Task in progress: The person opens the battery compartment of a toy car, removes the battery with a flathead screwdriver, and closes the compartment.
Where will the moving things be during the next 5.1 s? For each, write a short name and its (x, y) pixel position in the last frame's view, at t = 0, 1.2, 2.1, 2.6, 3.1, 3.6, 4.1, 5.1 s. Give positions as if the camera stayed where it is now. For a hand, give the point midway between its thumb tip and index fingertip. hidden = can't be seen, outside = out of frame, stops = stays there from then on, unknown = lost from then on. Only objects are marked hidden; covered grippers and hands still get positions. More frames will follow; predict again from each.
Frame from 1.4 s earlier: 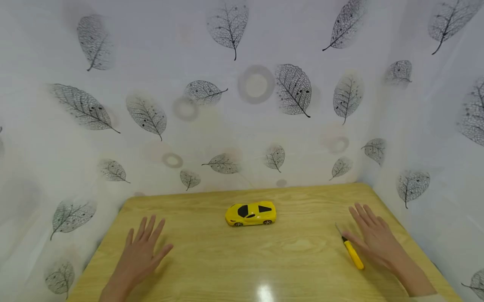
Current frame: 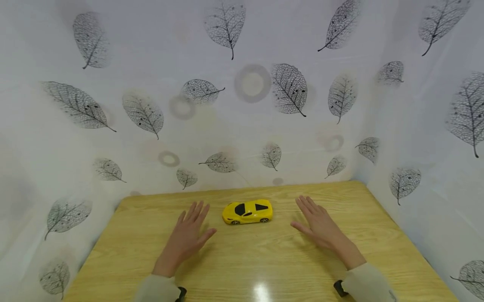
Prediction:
yellow toy car: (248, 212) (248, 212) (249, 212) (249, 216) (250, 223) (250, 230) (251, 238) (252, 246)
left hand: (211, 217) (227, 213) (232, 213) (233, 218) (233, 224) (233, 232) (233, 240) (233, 249)
right hand: (295, 211) (272, 208) (266, 210) (267, 215) (268, 223) (269, 232) (271, 239) (274, 246)

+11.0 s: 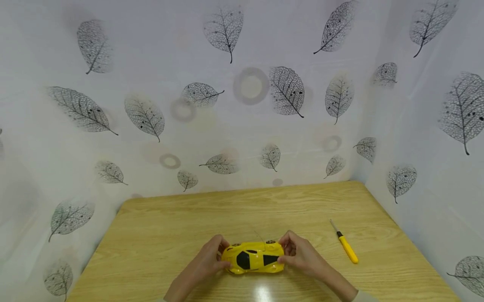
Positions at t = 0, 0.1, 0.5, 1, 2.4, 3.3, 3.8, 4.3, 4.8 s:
left hand: (231, 258) (231, 258) (230, 257) (230, 255) (229, 261) (227, 272) (231, 267) stops
right hand: (277, 254) (278, 254) (279, 255) (278, 255) (279, 259) (280, 270) (282, 273) (278, 267) (277, 265)

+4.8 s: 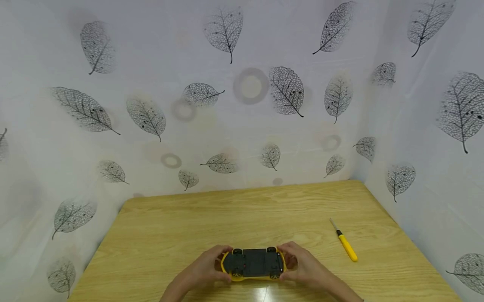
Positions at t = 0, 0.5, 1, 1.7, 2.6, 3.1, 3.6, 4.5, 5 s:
left hand: (233, 266) (234, 265) (234, 270) (236, 278) (235, 281) (237, 283) (239, 286) (240, 272) (244, 254)
right hand: (277, 263) (276, 262) (276, 260) (277, 255) (275, 250) (274, 248) (274, 246) stops

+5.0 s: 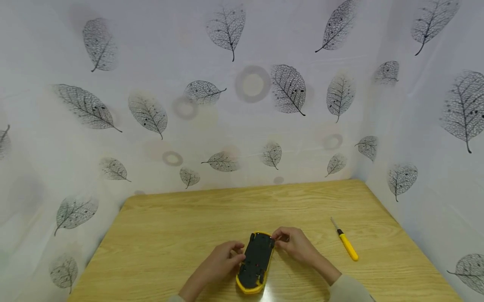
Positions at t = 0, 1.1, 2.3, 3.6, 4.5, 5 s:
left hand: (245, 252) (247, 259) (248, 259) (247, 259) (250, 264) (250, 264)
right hand: (273, 242) (268, 242) (267, 242) (256, 260) (254, 263) (253, 263)

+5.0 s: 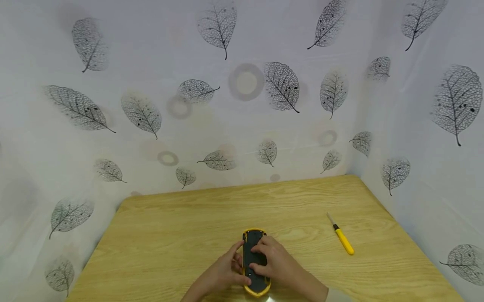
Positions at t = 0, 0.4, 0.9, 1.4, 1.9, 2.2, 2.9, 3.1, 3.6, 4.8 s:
right hand: (250, 261) (251, 261) (252, 262) (253, 260) (253, 258) (252, 258) (253, 260) (255, 259) (256, 257) (259, 249)

